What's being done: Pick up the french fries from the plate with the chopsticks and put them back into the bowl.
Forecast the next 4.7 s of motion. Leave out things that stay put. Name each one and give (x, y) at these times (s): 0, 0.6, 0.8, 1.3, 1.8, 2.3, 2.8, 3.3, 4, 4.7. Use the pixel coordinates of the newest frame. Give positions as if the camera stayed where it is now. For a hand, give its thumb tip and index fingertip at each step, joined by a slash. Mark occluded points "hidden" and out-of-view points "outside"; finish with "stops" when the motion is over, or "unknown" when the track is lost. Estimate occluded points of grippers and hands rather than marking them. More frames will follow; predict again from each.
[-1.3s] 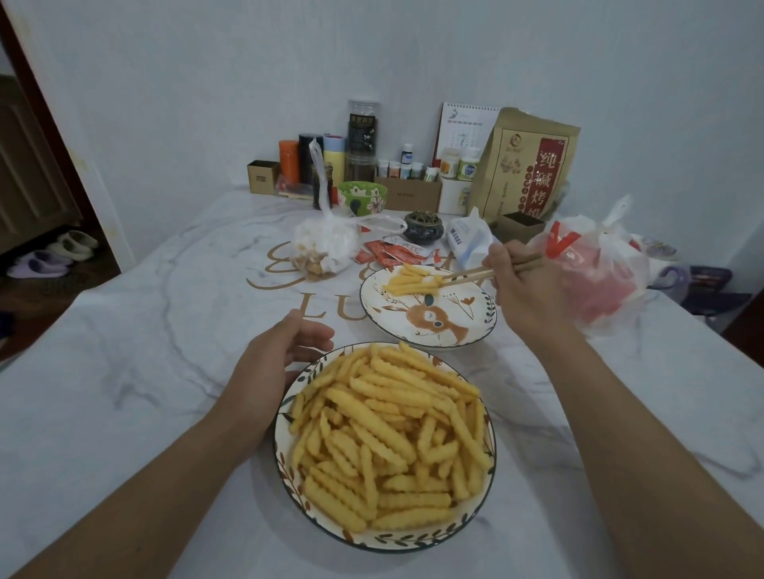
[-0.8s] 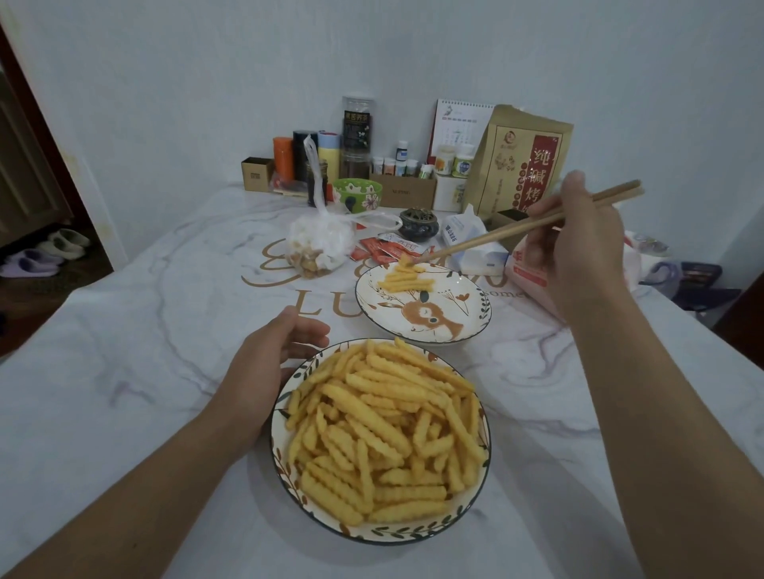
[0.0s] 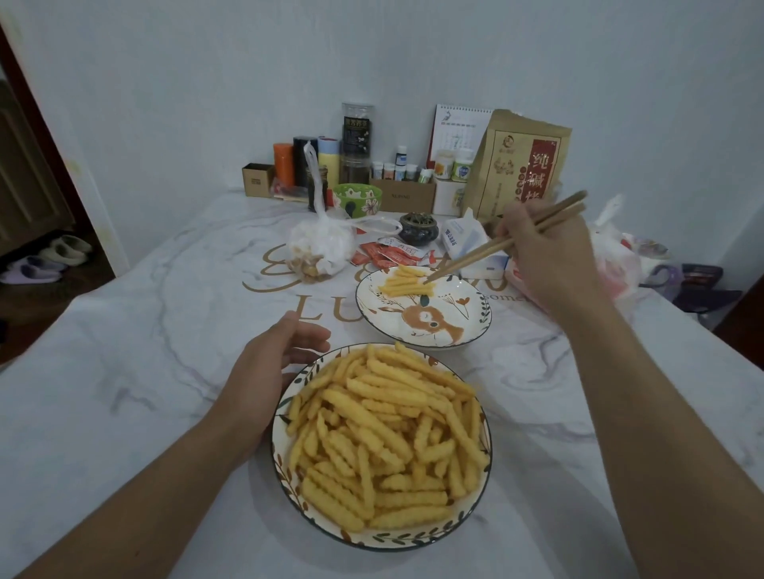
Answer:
wooden chopsticks: (506, 240) (493, 267) (492, 269) (480, 253) (501, 238) (492, 267) (492, 260) (452, 272) (468, 271) (509, 244)
crinkle-cut french fry: (408, 291) (420, 304) (417, 305) (373, 389) (385, 393) (385, 393) (385, 393) hidden hidden hidden
long crinkle-cut french fry: hidden hidden hidden (407, 291) (407, 291) (411, 296) (415, 301) (377, 409) (378, 418) (378, 418)
right hand: (514, 200)/(499, 231) (505, 229)/(490, 261) (500, 234)/(484, 267) (493, 152)/(486, 226) (509, 196)/(493, 231) (501, 231)/(483, 263) (525, 210)/(496, 251) (453, 169)/(451, 248) (484, 236)/(465, 263) (568, 188)/(526, 228)

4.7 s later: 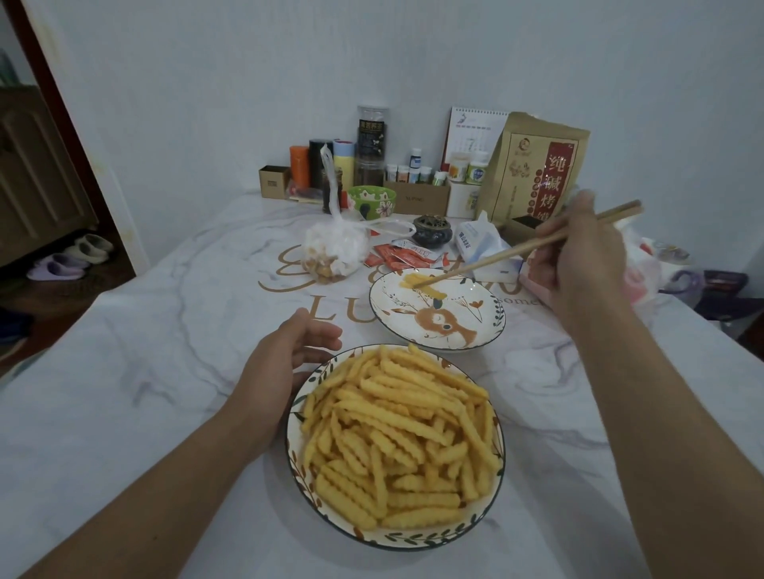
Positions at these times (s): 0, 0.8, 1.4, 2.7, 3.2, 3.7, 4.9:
wooden chopsticks: (525, 247) (517, 245) (483, 277) (506, 255) (480, 281) (523, 251) (529, 350)
crinkle-cut french fry: (426, 289) (399, 407) stops
short crinkle-cut french fry: hidden (416, 285) (419, 291) (397, 393) (397, 393) (397, 393) hidden
crinkle-cut french fry: hidden (425, 282) (425, 282) (425, 282) (433, 289) (422, 320) hidden
right hand: (587, 192)/(542, 232) (533, 206)/(514, 234) (498, 245)/(476, 274) (525, 220)/(502, 245) (492, 250)/(477, 281) (561, 193)/(549, 223) (538, 350)/(514, 340)

